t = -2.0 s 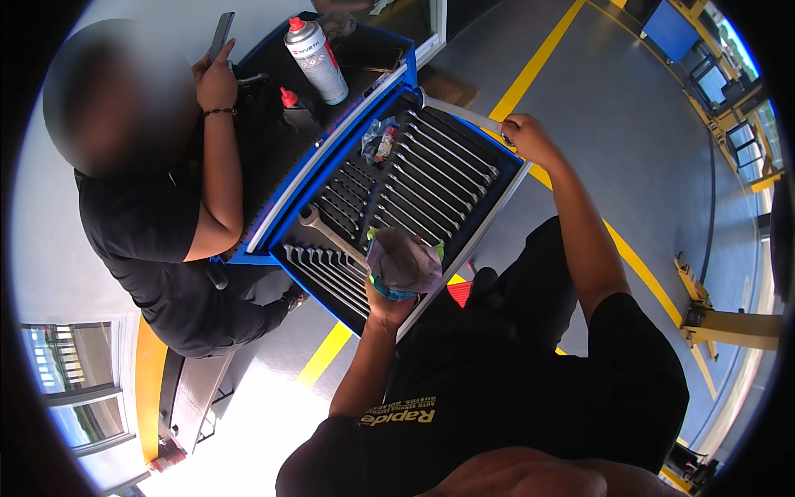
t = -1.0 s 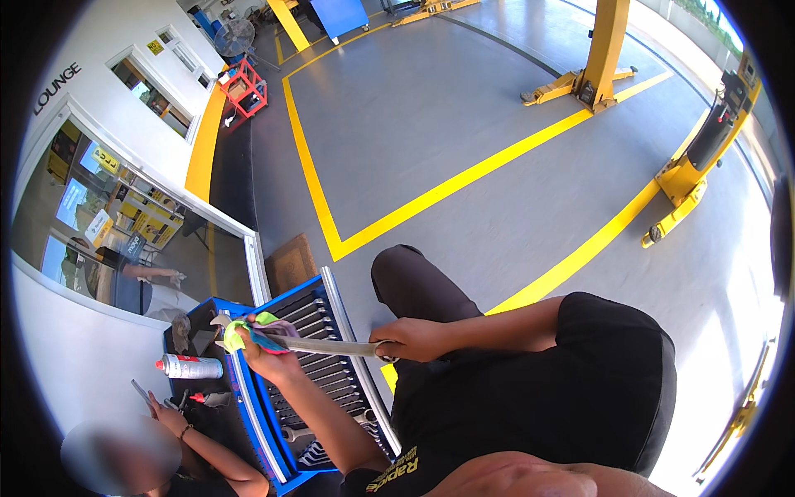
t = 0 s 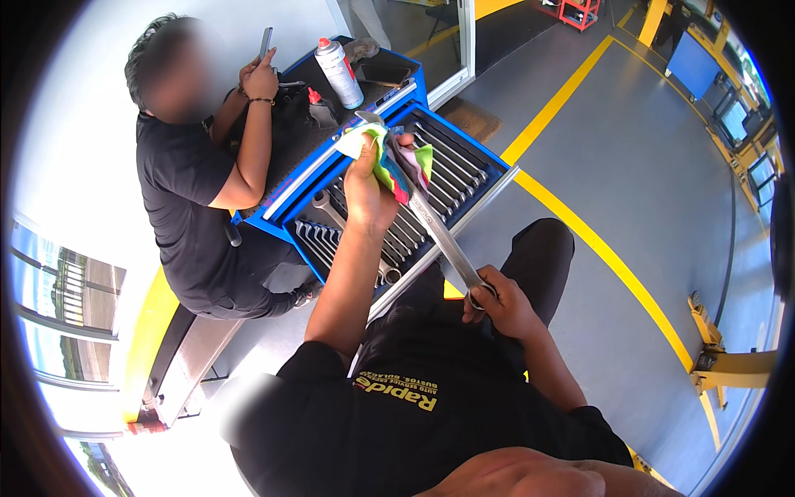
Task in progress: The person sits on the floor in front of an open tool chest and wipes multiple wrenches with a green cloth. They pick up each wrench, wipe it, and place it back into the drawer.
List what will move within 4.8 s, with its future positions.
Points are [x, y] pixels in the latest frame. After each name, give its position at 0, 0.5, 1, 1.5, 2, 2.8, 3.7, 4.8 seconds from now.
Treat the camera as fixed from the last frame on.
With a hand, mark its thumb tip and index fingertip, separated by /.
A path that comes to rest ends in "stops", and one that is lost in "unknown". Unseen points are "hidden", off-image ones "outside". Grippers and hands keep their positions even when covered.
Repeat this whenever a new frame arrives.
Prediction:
green and gray cloth: [388, 159] [364, 214] [314, 185] [332, 176] [363, 261] [357, 264] [439, 226] [420, 223]
large silver combination wrench: [429, 217] [447, 249] [447, 253] [422, 271] [435, 152] [434, 137] [429, 149] [429, 149]
left hand: [364, 138]/[389, 132] [377, 208]/[382, 206] [270, 169]/[318, 139] [304, 152]/[336, 160] [351, 235]/[365, 247] [349, 245]/[365, 255] [355, 204]/[352, 208] [379, 224]/[383, 228]
right hand: [475, 291]/[471, 294] [493, 289]/[494, 291] [505, 299]/[500, 304] [479, 308]/[472, 327] [471, 174]/[474, 171] [460, 156]/[465, 155] [439, 214]/[435, 211] [433, 209]/[421, 203]

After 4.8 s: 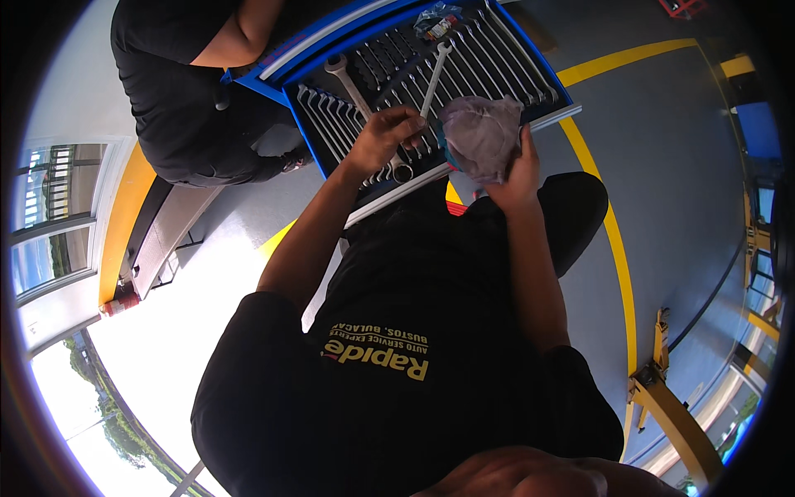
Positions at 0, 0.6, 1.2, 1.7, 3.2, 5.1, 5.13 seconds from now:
green and gray cloth: [479, 139] [482, 104] [469, 144] [453, 178] [483, 153] [470, 111] [469, 109]
small silver combination wrench: [434, 83] [501, 89] [487, 112] [440, 118] [453, 117] [468, 140] [467, 139]
left hand: [419, 119]/[421, 123] [480, 147]/[477, 136] [459, 145]/[463, 151] [433, 79]/[447, 102] [436, 88]/[442, 103] [452, 158]/[457, 157] [451, 155]/[455, 155]
right hand: [508, 129]/[489, 111] [502, 99]/[491, 91] [482, 129]/[468, 131] [462, 157]/[459, 163] [500, 121]/[474, 127] [494, 91]/[495, 87] [493, 88]/[494, 83]

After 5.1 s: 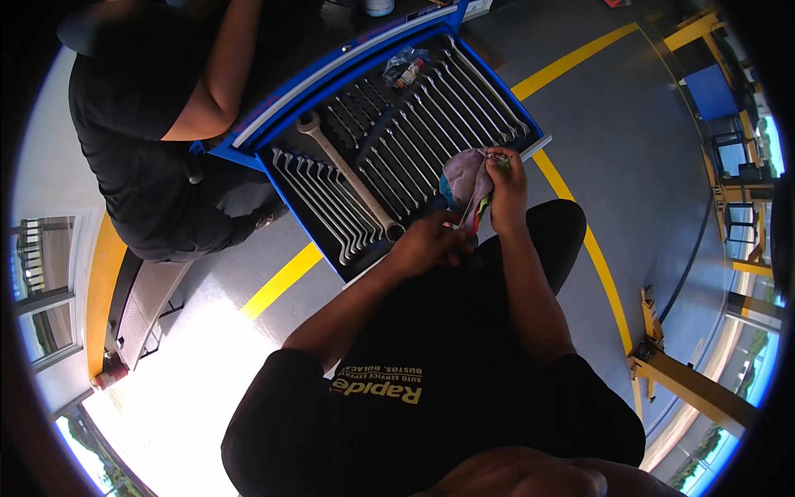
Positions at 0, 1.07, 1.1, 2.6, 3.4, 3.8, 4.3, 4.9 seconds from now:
left hand: [460, 233]/[461, 229] [349, 152]/[343, 158] [350, 151]/[345, 158] [354, 151]/[348, 154] [345, 146]/[342, 150] [343, 146]/[346, 157] [345, 145]/[344, 156] [348, 153]/[341, 152]
right hand: [489, 161]/[488, 154] [465, 165]/[469, 151] [466, 165]/[470, 151] [470, 171]/[474, 157] [463, 174]/[468, 160] stops

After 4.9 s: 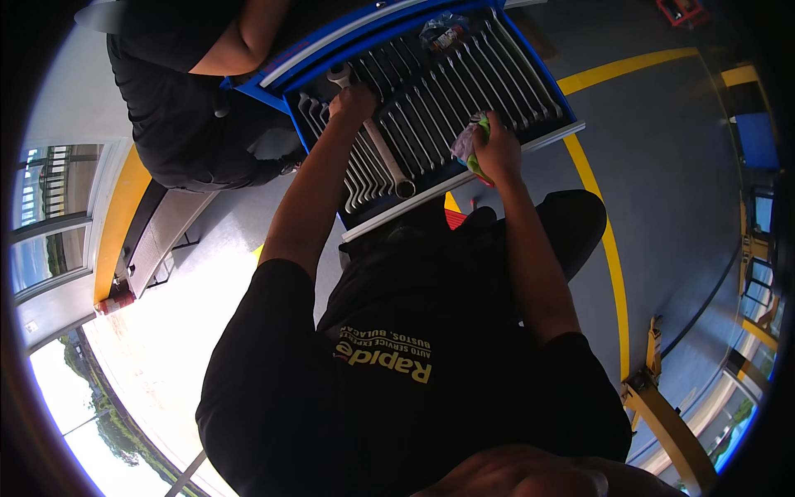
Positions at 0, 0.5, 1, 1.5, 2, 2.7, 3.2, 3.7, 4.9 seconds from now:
green and gray cloth: [471, 144] [479, 137] [489, 142] [466, 177] [518, 228] [488, 269] [465, 261] [425, 265] [414, 231]
small silver combination wrench: hidden hidden hidden [459, 139] [517, 218] [510, 218] [499, 231] [442, 224] [475, 179]
left hand: [369, 98]/[363, 96] [386, 90]/[381, 90] [379, 95]/[372, 89] [460, 200]/[455, 177] [485, 272]/[480, 259] [496, 228]/[519, 219] [470, 245]/[476, 241] [441, 229]/[452, 225] [427, 189]/[442, 200]
right hand: [478, 129]/[485, 116] [485, 123]/[492, 109] [513, 118]/[507, 113] [485, 145]/[470, 140] [542, 201]/[531, 195] [506, 244]/[518, 223] [522, 222]/[510, 220] [457, 212]/[445, 206] [490, 162]/[466, 164]

